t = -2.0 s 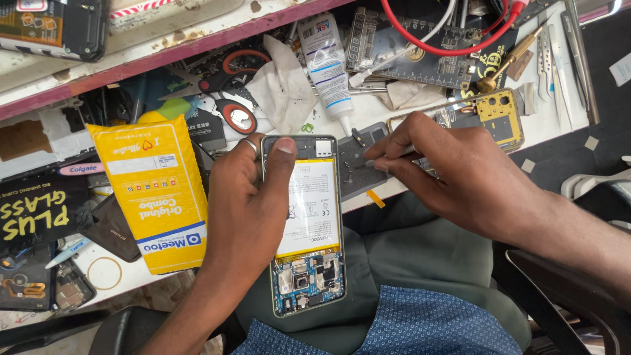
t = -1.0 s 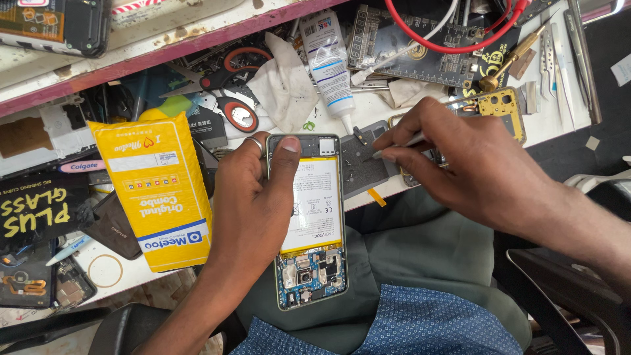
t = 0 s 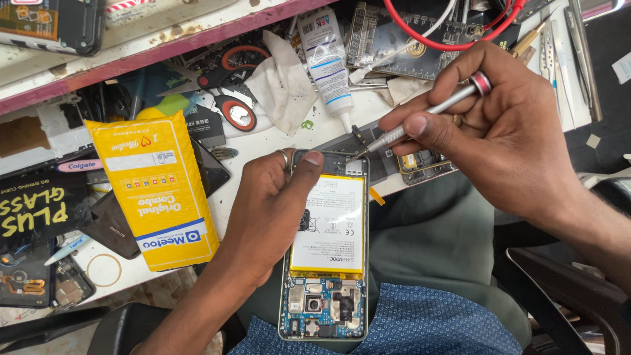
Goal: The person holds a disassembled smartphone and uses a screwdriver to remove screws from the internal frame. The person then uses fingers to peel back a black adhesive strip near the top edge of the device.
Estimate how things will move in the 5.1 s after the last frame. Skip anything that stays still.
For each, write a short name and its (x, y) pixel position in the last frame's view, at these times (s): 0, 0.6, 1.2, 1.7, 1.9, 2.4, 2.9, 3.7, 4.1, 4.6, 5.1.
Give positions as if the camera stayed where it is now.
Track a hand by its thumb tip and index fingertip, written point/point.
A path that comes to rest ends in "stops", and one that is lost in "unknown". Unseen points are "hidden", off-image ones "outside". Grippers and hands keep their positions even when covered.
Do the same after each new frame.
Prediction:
opened smartphone with exposed battery: (326, 245) (326, 245) (327, 245) (329, 249) (332, 252) (335, 258) (342, 265) (301, 228) (303, 227) (304, 226) (310, 229)
silver precision screwdriver with red cap: (422, 119) (419, 122) (420, 122) (423, 145) (412, 166) (419, 168) (419, 175) (399, 148) (397, 153) (411, 132) (415, 126)
left hand: (317, 156)/(331, 182) (318, 154)/(330, 184) (318, 154)/(330, 184) (328, 165)/(331, 189) (332, 169)/(335, 194) (340, 171)/(333, 203) (347, 181)/(345, 208) (301, 150)/(281, 178) (303, 152)/(284, 179) (302, 151)/(285, 177) (311, 158)/(298, 182)
right hand: (419, 117)/(436, 99) (417, 122)/(433, 102) (419, 122)/(436, 102) (403, 158)/(437, 130) (404, 200)/(420, 156) (398, 187)/(421, 129) (413, 199)/(412, 147) (387, 163)/(391, 150) (383, 169)/(383, 153) (408, 135)/(423, 116) (421, 124)/(433, 106)

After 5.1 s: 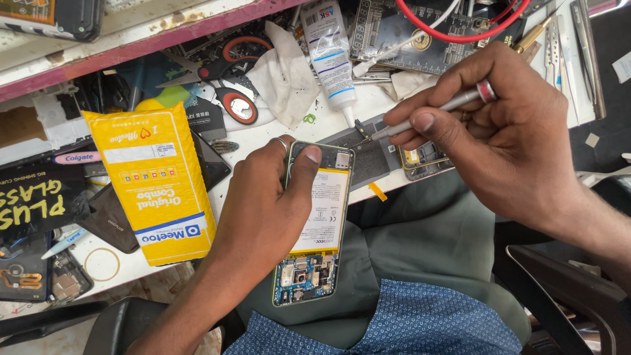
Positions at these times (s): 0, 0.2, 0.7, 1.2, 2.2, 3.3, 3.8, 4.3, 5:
opened smartphone with exposed battery: (314, 223) (317, 225) (319, 226) (323, 231) (331, 255) (311, 253) (312, 253) (313, 244) (331, 243)
silver precision screwdriver with red cap: (424, 118) (424, 121) (420, 126) (422, 132) (426, 142) (418, 136) (400, 152) (406, 129) (422, 117)
left hand: (315, 150)/(301, 175) (319, 154)/(304, 168) (323, 155)/(308, 166) (330, 156)/(315, 166) (341, 172)/(329, 203) (325, 171)/(304, 200) (328, 175)/(304, 202) (321, 168)/(298, 198) (325, 163)/(331, 194)
right hand: (429, 117)/(443, 98) (427, 120)/(442, 103) (419, 125)/(432, 107) (411, 135)/(433, 109) (398, 163)/(427, 109) (401, 148)/(424, 126) (387, 164)/(399, 148) (400, 139)/(422, 122) (425, 107)/(439, 98)

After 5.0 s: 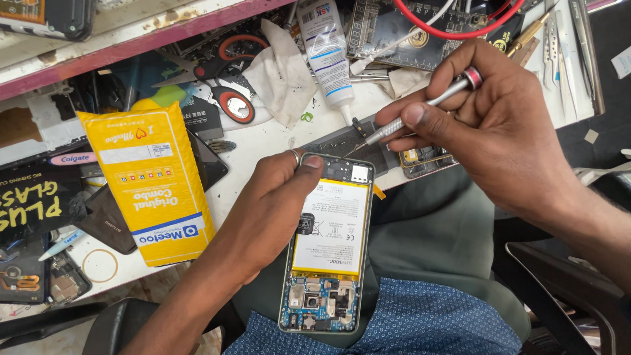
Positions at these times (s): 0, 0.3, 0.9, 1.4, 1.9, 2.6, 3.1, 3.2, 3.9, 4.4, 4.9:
silver precision screwdriver with red cap: (414, 115) (410, 117) (410, 118) (410, 118) (411, 119) (414, 122) (418, 129) (422, 136) (422, 157) (420, 158) (410, 168)
left hand: (319, 162)/(326, 193) (324, 166)/(328, 197) (324, 167)/(332, 196) (325, 166)/(329, 198) (327, 165)/(330, 198) (328, 164)/(329, 199) (336, 170)/(337, 194) (335, 171)/(339, 191) (334, 174)/(339, 189) (335, 174)/(339, 190) (337, 178)/(323, 196)
right hand: (418, 105)/(431, 96) (416, 107)/(428, 97) (414, 108)/(430, 99) (415, 108)/(431, 100) (415, 110)/(431, 101) (412, 119)/(430, 98) (413, 130)/(436, 108) (418, 140)/(440, 111) (408, 162)/(438, 141) (405, 166)/(433, 148) (395, 188)/(410, 154)

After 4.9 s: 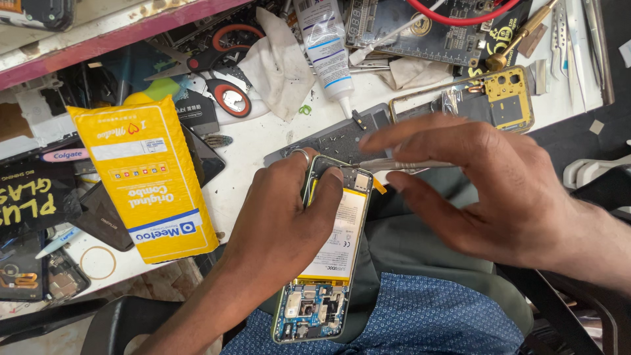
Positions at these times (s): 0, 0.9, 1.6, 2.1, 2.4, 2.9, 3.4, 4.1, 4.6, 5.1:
opened smartphone with exposed battery: (324, 248) (340, 257) (280, 237) (276, 218) (277, 214) (326, 209) (343, 222) (342, 223) (342, 221) (350, 228)
silver precision screwdriver with red cap: (414, 164) (419, 158) (418, 124) (375, 116) (384, 105) (427, 73) (412, 85) (412, 87) (412, 86) (408, 136)
left hand: (337, 173)/(322, 192) (349, 182)/(340, 199) (280, 143)/(277, 160) (270, 115)/(258, 147) (263, 106)/(255, 151) (289, 122)/(303, 163) (308, 129)/(326, 167) (309, 130)/(328, 166) (310, 129)/(325, 169) (328, 141)/(319, 185)
right hand: (398, 184)/(414, 148) (398, 187)/(436, 136) (412, 138)/(449, 123) (383, 137)/(385, 118) (391, 123)/(395, 102) (440, 67)/(449, 53) (430, 73)/(438, 66) (429, 77)/(436, 64) (428, 74)/(433, 62) (417, 170)/(429, 120)

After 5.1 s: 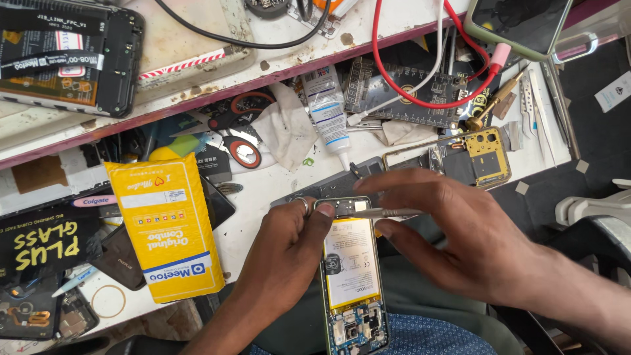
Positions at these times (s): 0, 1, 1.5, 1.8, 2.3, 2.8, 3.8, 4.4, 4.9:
opened smartphone with exposed battery: (350, 279) (354, 290) (351, 295) (298, 273) (288, 260) (287, 256) (312, 284) (314, 286) (315, 292)
silver precision screwdriver with red cap: (390, 212) (398, 206) (398, 213) (415, 170) (387, 192) (389, 191) (405, 172) (402, 175) (401, 181)
left hand: (332, 208)/(324, 242) (337, 216)/(327, 254) (339, 221)/(343, 252) (303, 196)/(307, 225) (300, 193)/(291, 221) (302, 198)/(294, 218) (343, 236)/(331, 242) (347, 237)/(342, 239) (348, 241)/(339, 252)
right hand: (399, 237)/(404, 203) (391, 235)/(388, 197) (382, 234)/(400, 211) (400, 183)/(418, 164) (381, 205)/(386, 188) (379, 202)/(384, 185) (406, 171)/(421, 155) (404, 174)/(415, 158) (403, 185)/(413, 171)

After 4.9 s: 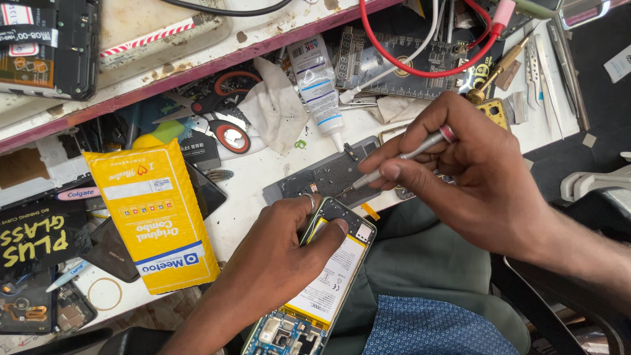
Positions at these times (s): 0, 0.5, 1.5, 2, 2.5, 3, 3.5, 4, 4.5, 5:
opened smartphone with exposed battery: (311, 283) (310, 288) (319, 293) (321, 299) (304, 294) (296, 295) (297, 294) (311, 283) (315, 291) (318, 292)
silver precision screwdriver with red cap: (399, 162) (374, 200) (396, 188) (391, 193) (397, 179) (389, 184) (393, 166) (403, 149) (390, 164) (392, 164)
left hand: (344, 229)/(336, 240) (343, 227)/(332, 237) (346, 239)/(326, 250) (352, 241)/(341, 254) (339, 236)/(318, 240) (326, 234)/(303, 210) (329, 229)/(303, 210) (343, 224)/(343, 233) (350, 231)/(339, 253) (353, 235)/(344, 257)
right hand: (401, 166)/(412, 150) (394, 221)/(395, 194) (375, 209)/(389, 175) (389, 232)/(391, 189) (376, 196)/(400, 177) (375, 196)/(386, 178) (380, 183)/(389, 168) (405, 145)/(416, 132) (389, 157)/(394, 148) (389, 159)/(395, 150)

